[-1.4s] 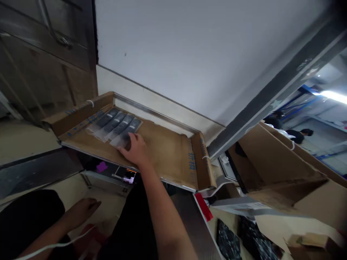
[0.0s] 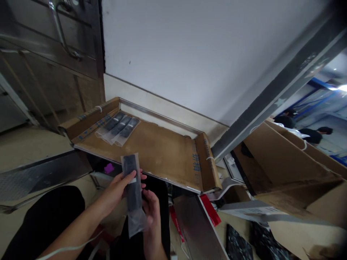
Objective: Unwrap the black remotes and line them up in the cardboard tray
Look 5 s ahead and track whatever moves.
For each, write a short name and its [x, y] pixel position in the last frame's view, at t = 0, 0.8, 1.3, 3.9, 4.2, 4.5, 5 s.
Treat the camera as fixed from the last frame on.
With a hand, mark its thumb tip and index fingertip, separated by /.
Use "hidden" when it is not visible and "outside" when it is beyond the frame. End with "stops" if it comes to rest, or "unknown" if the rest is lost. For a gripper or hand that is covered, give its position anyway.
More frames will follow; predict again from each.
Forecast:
black remote with white label: [132, 185] [165, 141] [170, 147] [193, 154] stops
translucent plastic sleeve: [133, 194] [166, 144] [174, 121] [147, 148] [147, 147] [143, 147] [145, 145]
left hand: [137, 172]/[141, 171] [164, 116]/[166, 124] [166, 92]/[170, 100] [140, 127]/[142, 124] stops
right hand: [151, 218]/[147, 196] [156, 157]/[160, 152] [163, 152]/[166, 149] [132, 179]/[130, 182] [158, 149]/[159, 151] [150, 148]/[152, 150] [148, 152]/[148, 153]

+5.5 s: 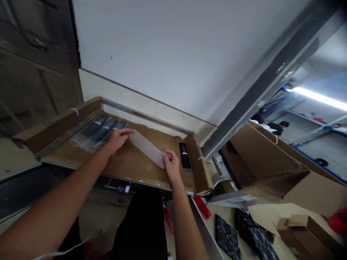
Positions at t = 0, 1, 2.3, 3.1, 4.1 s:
black remote with white label: [115, 129] [116, 132] [161, 152] [167, 155] [165, 155]
translucent plastic sleeve: [147, 148] [143, 154] stops
translucent plastic sleeve: [111, 135] [112, 135] [161, 157] [165, 157] [162, 149]
left hand: [127, 137]/[134, 131] [124, 136]/[124, 129] [158, 135]/[156, 140] [158, 126]/[156, 136] [169, 123]/[157, 130]
right hand: [164, 153]/[165, 152] [161, 154]/[159, 156] [161, 159]/[160, 157] [155, 161]/[159, 159] [154, 162]/[160, 160]

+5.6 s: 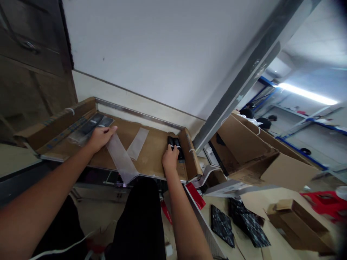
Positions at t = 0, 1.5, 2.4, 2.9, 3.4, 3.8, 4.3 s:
translucent plastic sleeve: [120, 157] [133, 146] [148, 140] [142, 143] [139, 142] stops
right hand: [169, 151]/[169, 144] [155, 148]/[154, 149] [151, 151]/[152, 150] [143, 153]/[142, 151] [141, 150]/[140, 148] [145, 149]/[147, 145] [143, 144]/[148, 140]

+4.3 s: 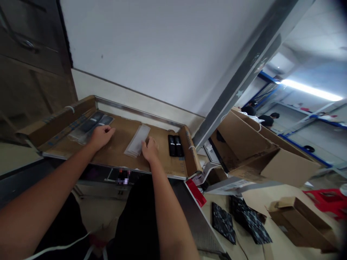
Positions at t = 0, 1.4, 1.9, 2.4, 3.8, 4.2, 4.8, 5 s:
black remote with white label: [103, 123] [101, 143] [84, 170] [60, 207] [91, 187] [97, 188] [112, 182] [122, 179]
translucent plastic sleeve: [99, 126] [97, 149] [80, 176] [57, 212] [91, 190] [97, 190] [111, 183] [120, 172]
left hand: [115, 129]/[112, 135] [110, 145]/[99, 142] unknown
right hand: [143, 141]/[148, 137] [155, 140]/[150, 141] [120, 194]/[120, 188] [115, 190]/[117, 185] [85, 214]/[91, 197] [89, 213]/[91, 205] unknown

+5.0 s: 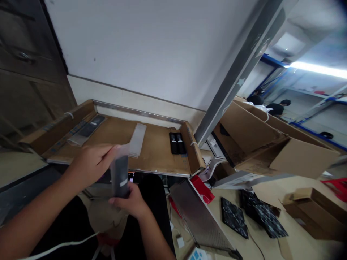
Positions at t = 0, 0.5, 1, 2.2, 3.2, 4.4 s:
black remote with white label: [121, 181] [158, 139] [162, 136] [166, 142] stops
translucent plastic sleeve: [120, 174] [152, 108] [103, 149] [126, 142] [135, 141] [136, 139]
left hand: [119, 148]/[119, 156] [144, 67]/[145, 85] [105, 126]/[108, 129] [126, 118]/[128, 122] [136, 158]/[136, 139] [129, 145]/[129, 135]
right hand: [107, 204]/[114, 192] [153, 145]/[156, 140] [160, 141]/[162, 131] [151, 141]/[151, 143] [151, 142]/[152, 145] [155, 143]/[154, 148]

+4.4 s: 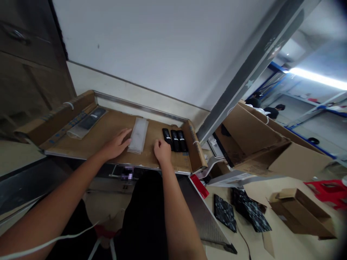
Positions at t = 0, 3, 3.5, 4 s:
left hand: [131, 140]/[131, 130] [125, 133]/[124, 131] stops

